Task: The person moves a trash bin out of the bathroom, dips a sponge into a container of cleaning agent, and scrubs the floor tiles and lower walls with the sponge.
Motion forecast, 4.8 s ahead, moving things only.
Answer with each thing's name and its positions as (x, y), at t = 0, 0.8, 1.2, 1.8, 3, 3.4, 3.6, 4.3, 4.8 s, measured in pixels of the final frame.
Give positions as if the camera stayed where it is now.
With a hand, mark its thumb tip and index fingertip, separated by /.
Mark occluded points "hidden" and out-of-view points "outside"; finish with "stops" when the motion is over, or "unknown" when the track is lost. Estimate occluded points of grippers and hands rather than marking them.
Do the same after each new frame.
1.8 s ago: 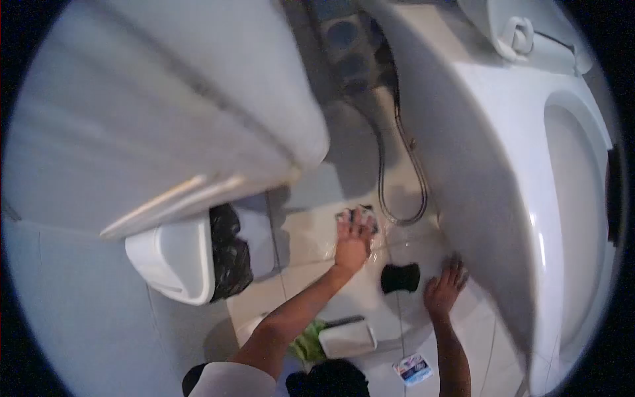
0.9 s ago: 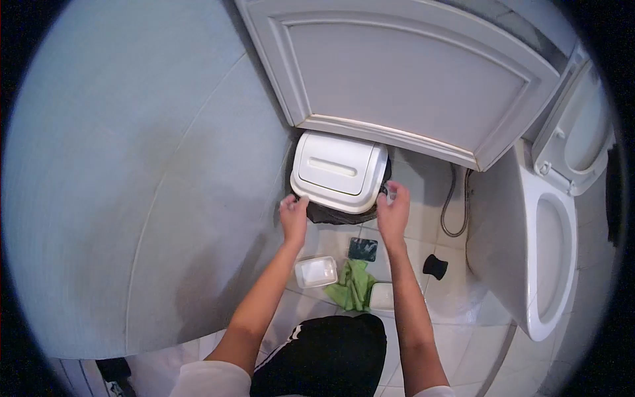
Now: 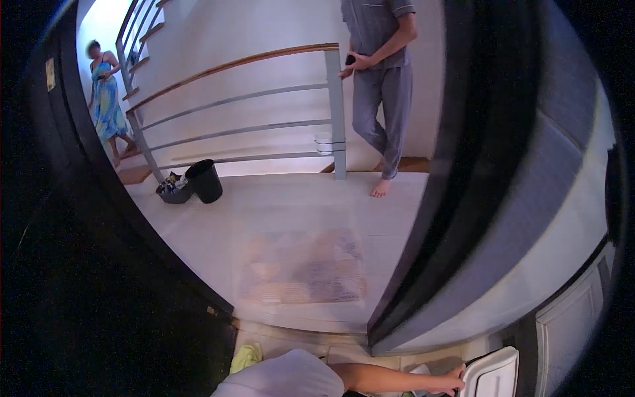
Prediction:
white swing-lid trash bin with black liner: (489, 366) (418, 378) (351, 344) (305, 251) (354, 260) (364, 256) (366, 256) (368, 268) hidden

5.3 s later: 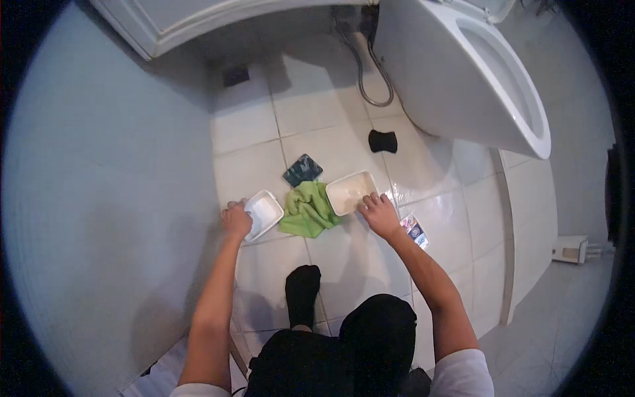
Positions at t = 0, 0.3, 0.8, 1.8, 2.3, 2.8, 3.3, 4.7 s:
dark green rectangular sponge: (303, 172) (303, 172) (303, 172) (377, 188) (353, 159) (267, 154) (260, 144) (269, 83)
white plastic tub: (260, 215) (259, 215) (259, 215) (288, 183) (387, 214) stops
beige plastic tub: (352, 194) (370, 225) (381, 257) stops
lime green cloth: (309, 209) (321, 208) (436, 253) (414, 305) stops
left hand: (248, 214)/(242, 198) (311, 212)/(315, 198) (388, 240)/(395, 226) (268, 197)/(267, 188) (319, 201)/(313, 184) (271, 188)/(244, 176) (271, 190)/(244, 175) (271, 198)/(245, 180)
right hand: (367, 213)/(364, 207) (369, 248)/(370, 241) (438, 265)/(439, 254) (378, 190)/(381, 176) (351, 172)/(353, 155) (276, 153)/(272, 143) (267, 144)/(265, 136) (265, 97)/(268, 86)

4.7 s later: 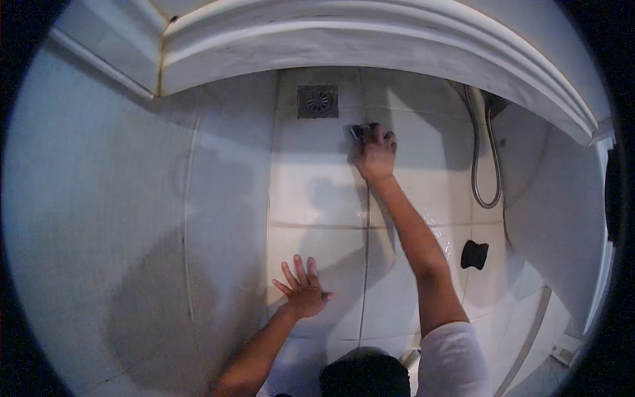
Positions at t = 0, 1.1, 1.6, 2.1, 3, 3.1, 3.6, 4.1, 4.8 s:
dark green rectangular sponge: (366, 134) (442, 189) (398, 116) (460, 208) (503, 335) (484, 363) (487, 345) (466, 333) (485, 312)
right hand: (359, 157)/(365, 141) (428, 195)/(438, 179) (391, 122)/(392, 109) (373, 114)/(376, 100) (495, 335)/(488, 331) (482, 362)/(472, 357) (475, 347)/(471, 340) (444, 343)/(458, 326) (467, 306)/(465, 298)

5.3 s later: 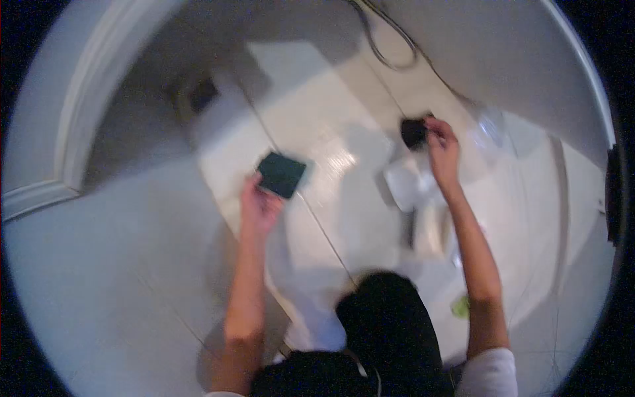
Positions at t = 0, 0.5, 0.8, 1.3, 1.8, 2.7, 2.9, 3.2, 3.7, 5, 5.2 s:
dark green rectangular sponge: (282, 174) (177, 41) (182, 22) outside outside outside outside outside outside outside (270, 20)
left hand: (263, 172)/(272, 160) (181, 44)/(163, 42) (177, 8)/outside outside outside outside outside outside outside outside (265, 30)/(259, 20)
right hand: (427, 132)/(424, 121) (342, 96)/(351, 73) stops

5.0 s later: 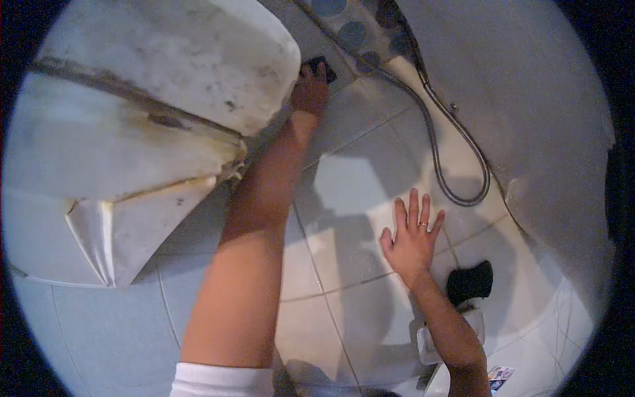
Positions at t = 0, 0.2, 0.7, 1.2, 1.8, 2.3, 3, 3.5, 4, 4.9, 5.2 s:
dark green rectangular sponge: (319, 70) (315, 128) (335, 154) (338, 148) (351, 20) (356, 3) (323, 58) (305, 88) (299, 121) (290, 180) (304, 175)
left hand: (318, 84)/(315, 67) (316, 132)/(310, 117) (362, 286)/(336, 257) (372, 277)/(316, 247) (341, 263)/(320, 246) (342, 265)/(318, 245) (342, 270)/(313, 245) (347, 270)/(315, 245) (353, 260)/(312, 238) (367, 274)/(314, 239) (324, 185)/(307, 161)
right hand: (389, 231)/(403, 201) (389, 229)/(403, 199) (386, 228)/(401, 199) (339, 167)/(337, 159) (328, 29)/(333, 15) (343, 23)/(351, 9) (289, 72)/(304, 64) (278, 100)/(294, 93) (295, 167)/(309, 150) (402, 218)/(411, 188) (420, 192)/(439, 170)

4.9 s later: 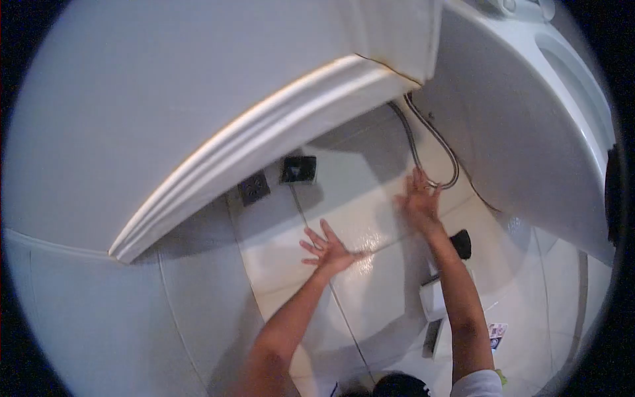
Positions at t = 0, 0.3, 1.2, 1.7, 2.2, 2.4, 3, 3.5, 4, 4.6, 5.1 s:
dark green rectangular sponge: (299, 169) (308, 166) (268, 109) (248, 82) (254, 90) (257, 94) (266, 108) (265, 104) (289, 110) (280, 99) (329, 81)
left hand: (365, 248)/(316, 223) (324, 176)/(312, 155) (260, 108)/(258, 101) (261, 90)/(259, 80) (217, 115)/(215, 103) (244, 108)/(243, 95) (269, 102)/(269, 89) (266, 112)/(264, 106) (298, 119)/(294, 104) (286, 113)/(285, 99) (335, 91)/(338, 75)
right hand: (391, 201)/(397, 177) (406, 179)/(419, 163) (406, 173)/(422, 156) (406, 173)/(421, 155) unknown

